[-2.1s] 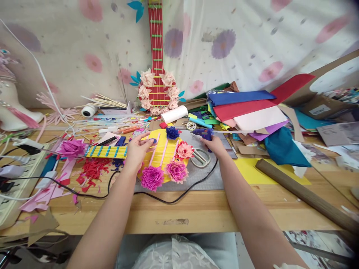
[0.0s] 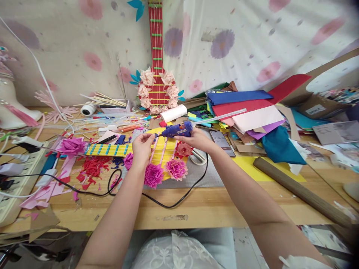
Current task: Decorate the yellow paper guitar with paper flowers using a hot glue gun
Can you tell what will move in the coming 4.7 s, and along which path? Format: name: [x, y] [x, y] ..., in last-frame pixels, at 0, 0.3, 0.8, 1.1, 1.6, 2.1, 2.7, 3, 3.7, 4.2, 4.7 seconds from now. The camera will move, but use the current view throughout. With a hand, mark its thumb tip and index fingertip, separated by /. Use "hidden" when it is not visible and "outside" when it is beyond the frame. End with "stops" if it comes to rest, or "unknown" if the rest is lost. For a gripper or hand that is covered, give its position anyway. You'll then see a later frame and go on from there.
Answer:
blue hot glue gun: [179, 130] [189, 126] [202, 133] stops
small dark blue paper petal: [155, 136] [155, 133] [152, 125] [153, 129] [156, 130] [161, 133] [165, 135] [163, 136] [168, 129] hidden hidden
left hand: [156, 134]/[153, 136] [158, 131]/[153, 133] [155, 124]/[149, 122] [154, 127]/[149, 124] [154, 128]/[150, 126] [160, 133]/[157, 129] [163, 138]/[164, 136] [162, 139]/[163, 135] [165, 134]/[166, 137] [169, 133]/[169, 136] [169, 131]/[172, 129]
right hand: [175, 138]/[175, 135] [185, 132]/[188, 136] [197, 138]/[202, 140] [196, 145]/[206, 143] [170, 134]/[171, 128] stops

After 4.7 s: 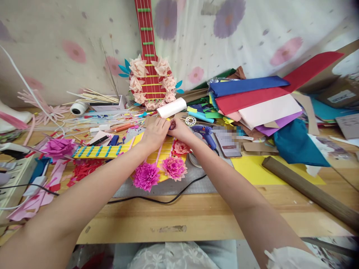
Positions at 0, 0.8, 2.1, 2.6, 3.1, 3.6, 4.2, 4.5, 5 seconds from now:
blue hot glue gun: [204, 132] [204, 132] [204, 132] [204, 132] [204, 132] [204, 132] [203, 130] [203, 120] [181, 131]
small dark blue paper petal: hidden hidden hidden hidden [142, 138] [143, 135] [146, 133] [153, 139] [155, 141]
left hand: [164, 131]/[168, 127] [161, 132]/[166, 125] [136, 131]/[136, 134] [146, 141]/[143, 141] [143, 139]/[140, 136] [140, 135]/[141, 131] [146, 136]/[144, 128] [155, 141]/[146, 132] [155, 143]/[148, 134]
right hand: [167, 132]/[170, 126] [166, 132]/[169, 125] [190, 138]/[192, 138] [200, 144]/[204, 148] [200, 143]/[203, 147] [203, 140]/[207, 144] [197, 133]/[202, 137] [199, 124]/[199, 130] [179, 139]/[179, 135]

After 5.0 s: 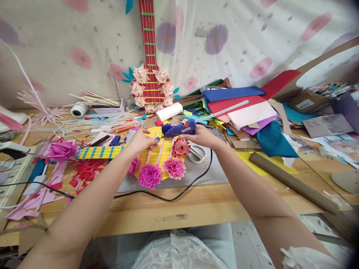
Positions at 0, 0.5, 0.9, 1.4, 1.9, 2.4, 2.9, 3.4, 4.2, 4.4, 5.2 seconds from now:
blue hot glue gun: [181, 129] [180, 131] [180, 130] [195, 119] [196, 130] stops
small dark blue paper petal: [158, 139] [158, 139] [158, 140] [159, 139] [149, 132] [149, 131] [149, 128] [157, 131] [163, 128] [163, 128] hidden
left hand: [158, 141]/[151, 133] [159, 141]/[152, 133] [160, 142]/[153, 133] [161, 143]/[156, 137] [151, 135]/[149, 131] [149, 130]/[148, 126] [149, 128]/[145, 120] [158, 131]/[156, 124] [159, 130]/[161, 125] [160, 129]/[161, 125] [161, 121]/[161, 123]
right hand: [179, 136]/[179, 133] [178, 137]/[177, 133] [178, 136]/[177, 133] [190, 123]/[190, 132] [191, 133]/[196, 134] [195, 142]/[204, 142] [158, 132]/[161, 117] [164, 127]/[166, 121] stops

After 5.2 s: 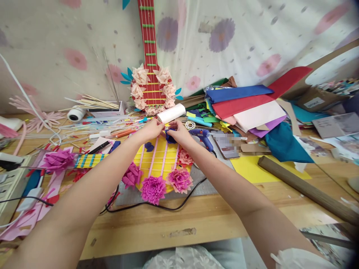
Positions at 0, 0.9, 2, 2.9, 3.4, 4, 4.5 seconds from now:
blue hot glue gun: [201, 134] [201, 134] [201, 134] [201, 134] [201, 134] [203, 128] [191, 137]
small dark blue paper petal: hidden hidden hidden [148, 145] [151, 140] [163, 147] [164, 148]
left hand: [164, 125]/[164, 127] [175, 140]/[178, 135] [164, 140]/[165, 133] [146, 145]/[146, 143] [153, 142]/[148, 141] [165, 150]/[156, 144] [163, 150]/[155, 145]
right hand: [167, 132]/[169, 125] [186, 137]/[184, 130] [196, 150]/[192, 147] [197, 150]/[193, 146] [205, 150]/[204, 151] [200, 135]/[202, 135] [188, 146]/[186, 142]

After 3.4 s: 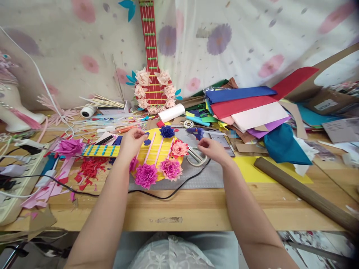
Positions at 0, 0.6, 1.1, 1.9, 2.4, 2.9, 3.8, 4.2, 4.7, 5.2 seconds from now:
blue hot glue gun: [196, 132] [198, 127] [182, 133] [180, 132] [181, 131] [184, 132] [200, 133] [203, 131] stops
small dark blue paper petal: [147, 134] [158, 142] [159, 143] [159, 143] [159, 143] [159, 142] [160, 136] [166, 135] [174, 134] [179, 135]
left hand: [149, 136]/[144, 135] [160, 144]/[152, 139] [158, 145]/[151, 139] [159, 144]/[151, 139] [159, 145]/[151, 139] [158, 144]/[150, 138] [158, 140]/[164, 125] [171, 141]/[180, 115] [174, 136]/[172, 118] [171, 132]/[175, 112]
right hand: [199, 147]/[198, 148] [195, 133]/[198, 134] [179, 140]/[179, 138] [177, 140]/[178, 137] [177, 140]/[178, 136] [181, 141]/[181, 138] [201, 147]/[208, 144] [174, 142]/[178, 135] [175, 135]/[182, 131] [180, 135]/[183, 127]

